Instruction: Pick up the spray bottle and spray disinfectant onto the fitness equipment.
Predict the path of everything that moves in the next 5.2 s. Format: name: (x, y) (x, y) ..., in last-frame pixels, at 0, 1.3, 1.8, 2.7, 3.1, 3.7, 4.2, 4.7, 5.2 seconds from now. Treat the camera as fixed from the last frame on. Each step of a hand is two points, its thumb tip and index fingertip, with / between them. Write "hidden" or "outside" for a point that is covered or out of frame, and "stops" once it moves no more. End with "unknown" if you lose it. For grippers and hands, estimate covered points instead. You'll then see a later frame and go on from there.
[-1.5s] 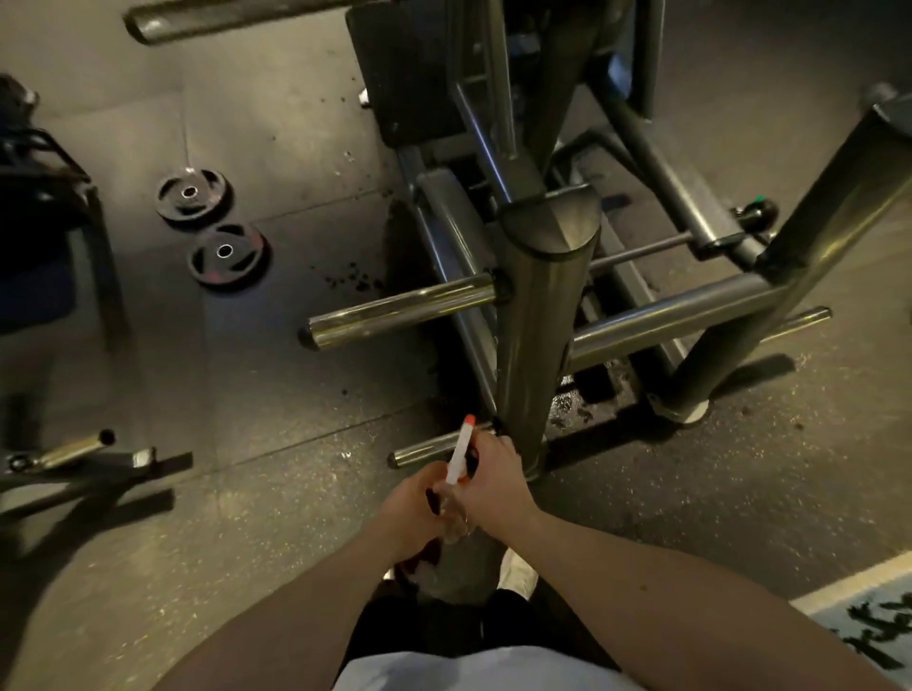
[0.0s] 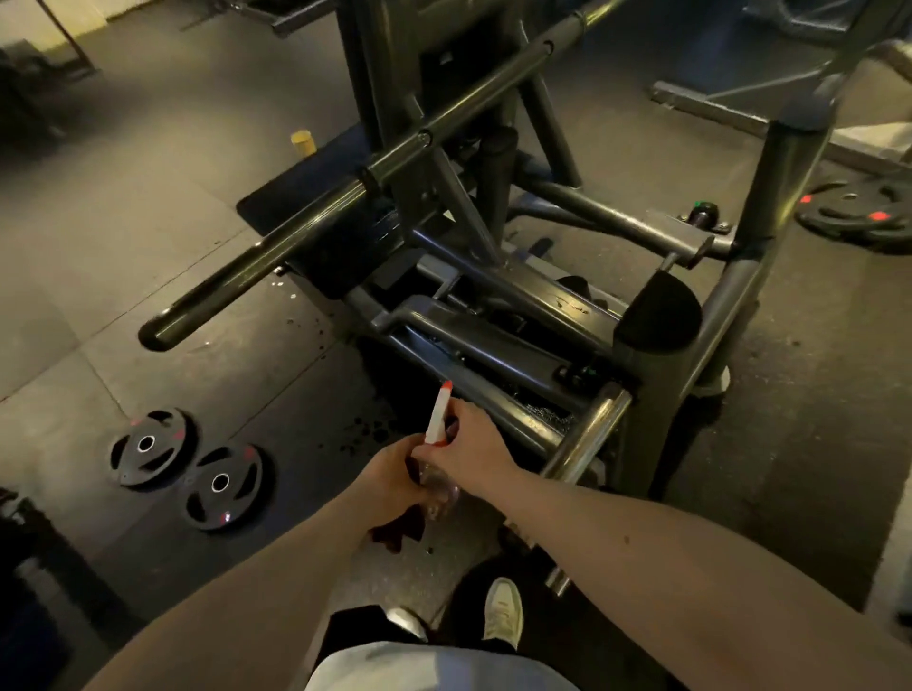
clear spray bottle with white and red nozzle: (437, 459) (514, 366) (475, 340) (421, 321) (412, 302) (396, 285) (394, 270) (385, 280) (408, 332)
dark red cloth: (399, 527) (473, 388) (441, 372) (399, 357) (389, 346) (373, 328) (374, 315) (380, 344) (385, 372)
left hand: (446, 496)/(439, 446) (506, 381)/(519, 363) (470, 357)/(478, 338) (426, 343)/(428, 317) (416, 326)/(419, 301) (402, 306)/(406, 284) (400, 289)/(402, 266) (393, 307)/(392, 280) (412, 357)/(418, 331)
right hand: (410, 451)/(440, 404) (507, 348)/(523, 345) (461, 325)/(485, 314) (405, 313)/(423, 296) (403, 290)/(414, 277) (374, 273)/(398, 259) (371, 259)/(395, 241) (360, 274)/(378, 249) (388, 319)/(413, 300)

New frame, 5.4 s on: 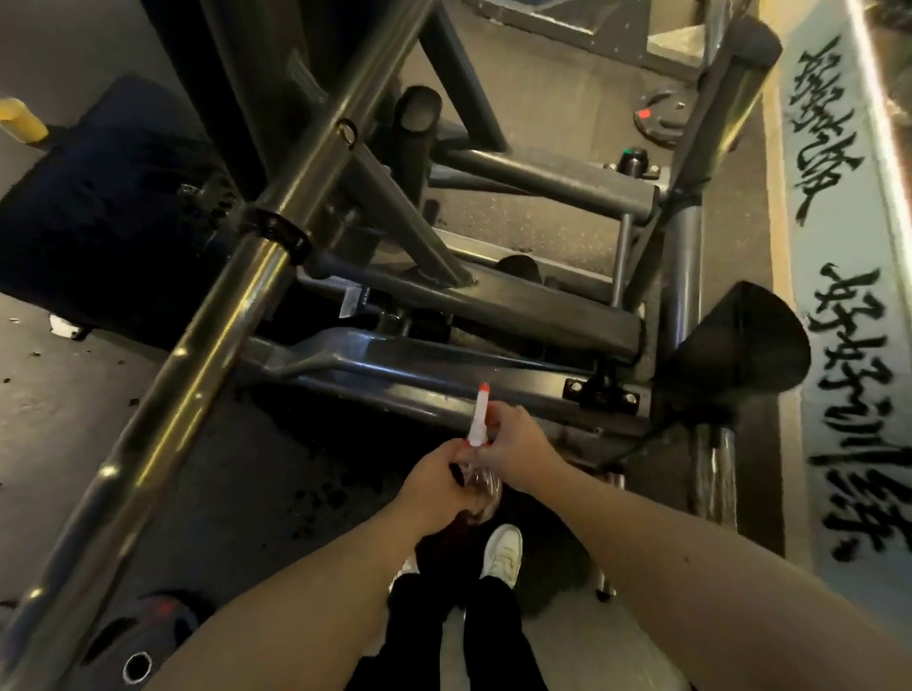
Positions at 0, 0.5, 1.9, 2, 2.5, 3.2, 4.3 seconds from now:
clear spray bottle with white and red nozzle: (480, 466) (533, 511) (419, 485) (412, 484) (380, 469) (341, 453) (305, 459)
dark red cloth: (449, 539) (492, 564) (401, 536) (395, 534) (373, 513) (328, 486) (289, 491)
left hand: (487, 502)/(486, 461) (528, 540)/(536, 499) (428, 507)/(422, 474) (420, 503)/(412, 473) (390, 488)/(381, 462) (348, 469)/(344, 449) (311, 473)/(307, 453)
right hand: (454, 454)/(473, 415) (520, 494)/(538, 472) (398, 481)/(414, 454) (384, 480)/(401, 444) (357, 467)/(371, 436) (323, 449)/(338, 426) (282, 458)/(301, 429)

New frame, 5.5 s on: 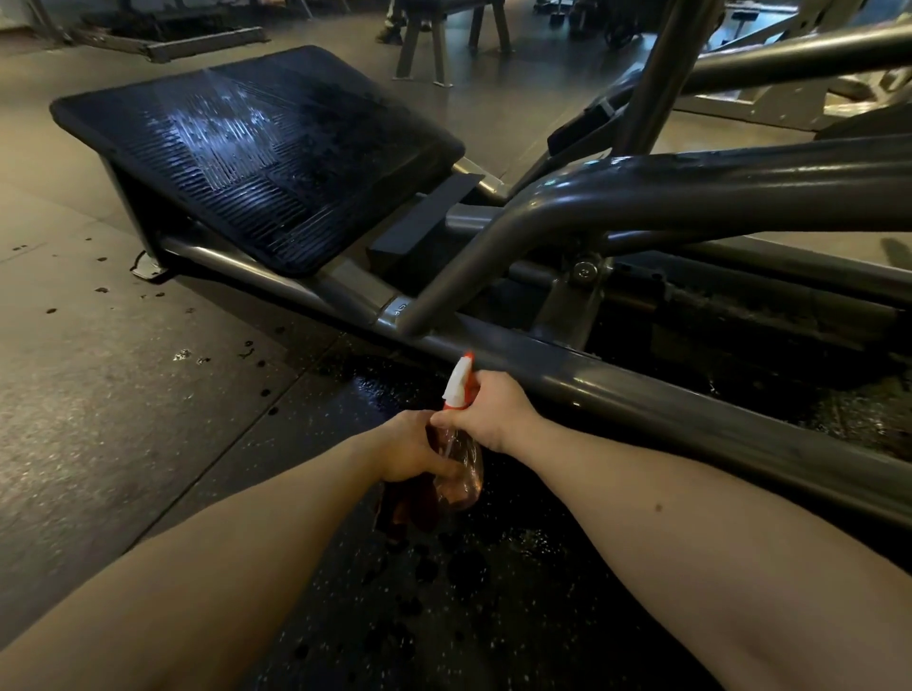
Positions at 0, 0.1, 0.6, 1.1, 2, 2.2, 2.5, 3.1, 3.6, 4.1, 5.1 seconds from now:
clear spray bottle with white and red nozzle: (456, 445) (467, 455) (529, 482) (617, 504) (864, 609) (889, 628) outside outside outside hidden hidden
dark red cloth: (409, 506) (422, 517) (484, 538) (567, 556) (775, 636) (794, 649) (805, 656) outside outside outside hidden
left hand: (461, 471)/(454, 437) (475, 485)/(468, 452) (540, 517)/(531, 480) (627, 538)/(613, 503) (865, 644)/(847, 588) (891, 664)/(870, 604) outside/(898, 617) outside outside unknown
right hand: (429, 422)/(462, 398) (442, 434)/(472, 409) (501, 458)/(530, 435) (597, 478)/(622, 461) (844, 562)/(867, 550) (863, 582)/(898, 579) (900, 604)/outside outside outside unknown

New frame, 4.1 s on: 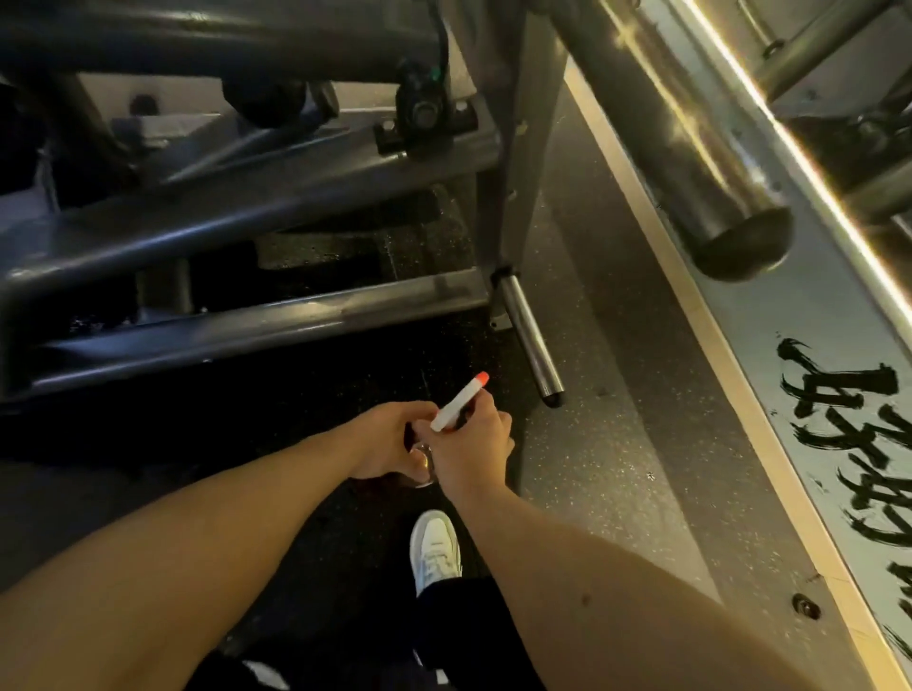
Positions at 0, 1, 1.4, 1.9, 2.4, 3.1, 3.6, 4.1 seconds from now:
clear spray bottle with white and red nozzle: (432, 439) (555, 369) (564, 244) (547, 138) (264, 212) hidden hidden hidden
dark red cloth: (391, 450) (372, 576) (416, 440) (423, 303) (142, 554) hidden hidden hidden
left hand: (431, 478)/(452, 430) (534, 508)/(562, 344) (564, 369)/(551, 245) (566, 230)/(524, 149) (316, 360)/(281, 218) unknown
right hand: (420, 424)/(465, 392) (466, 255)/(574, 227) (504, 146)/(578, 136) (493, 35)/(546, 28) outside/(162, 79) unknown

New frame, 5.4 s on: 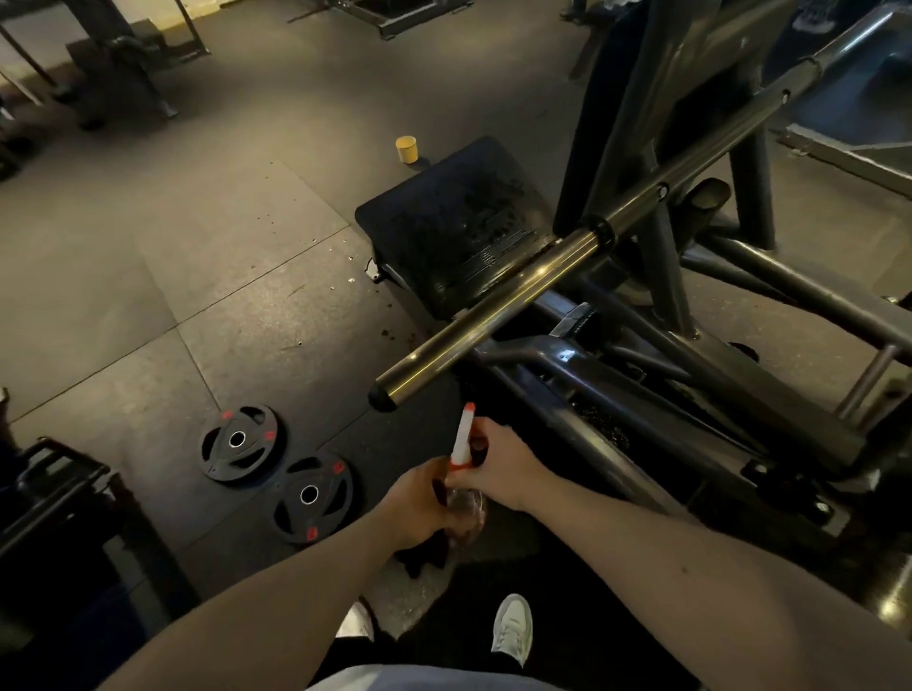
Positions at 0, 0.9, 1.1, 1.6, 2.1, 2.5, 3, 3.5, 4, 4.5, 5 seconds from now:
clear spray bottle with white and red nozzle: (463, 486) (204, 389) (184, 363) (256, 299) (314, 262) (352, 242) (424, 181) (426, 127) (394, 91) (341, 46) (326, 5)
dark red cloth: (423, 553) (173, 440) (156, 417) (233, 348) (278, 294) (312, 257) (385, 193) (394, 139) (367, 114) (313, 78) (316, 43)
left hand: (467, 522)/(465, 475) (204, 414)/(216, 383) (188, 385)/(195, 357) (265, 319)/(266, 296) (310, 279)/(327, 259) (341, 255)/(367, 243) (408, 197)/(434, 185) (408, 145)/(430, 134) (376, 112)/(406, 103) (324, 64)/(355, 57) (314, 23)/(345, 18)
right hand: (440, 485)/(459, 427) (179, 380)/(213, 351) (155, 356)/(187, 327) (234, 287)/(254, 261) (297, 241)/(336, 226) (345, 222)/(381, 221) (418, 159)/(453, 163) (428, 107)/(442, 114) (384, 50)/(430, 70) (333, 10)/(375, 7) outside

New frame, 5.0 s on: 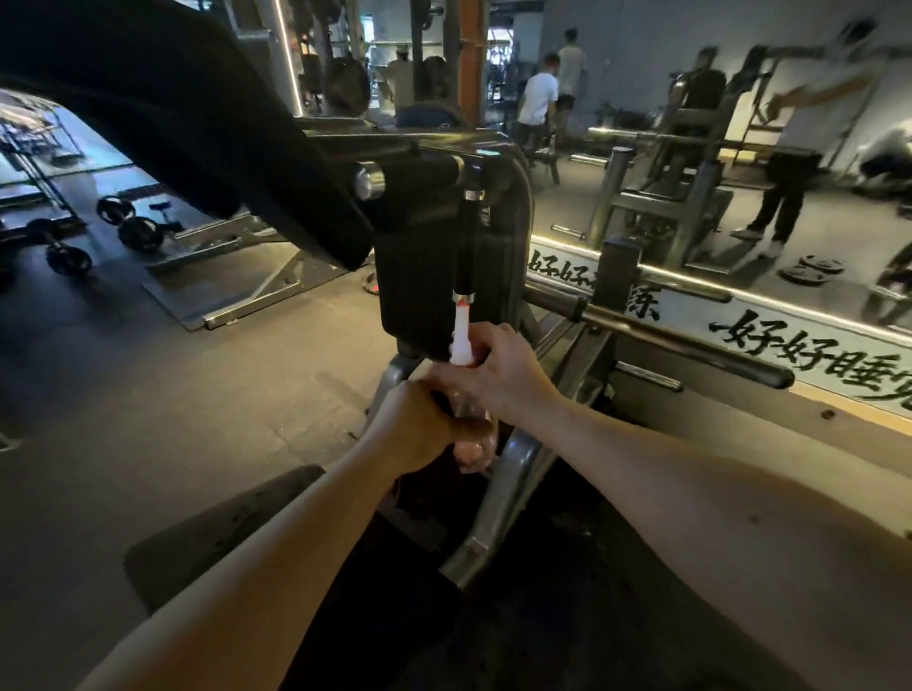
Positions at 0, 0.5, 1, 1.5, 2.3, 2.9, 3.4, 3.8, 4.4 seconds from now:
clear spray bottle with white and red nozzle: (469, 396) (449, 377) (427, 377) (410, 381) (393, 435) (454, 466) (458, 592) outside outside
dark red cloth: (433, 484) (403, 467) (385, 474) (366, 477) (347, 526) (412, 556) outside outside outside
left hand: (486, 424)/(462, 392) (467, 412)/(453, 377) (444, 412)/(424, 379) (430, 417)/(412, 368) (413, 479)/(408, 425) (478, 510)/(462, 462) (480, 627)/(459, 601) outside outside
right hand: (428, 366)/(452, 343) (413, 340)/(437, 343) (369, 340)/(410, 317) (358, 343)/(404, 311) (348, 399)/(395, 374) (417, 442)/(448, 415) (423, 569)/(446, 538) outside outside

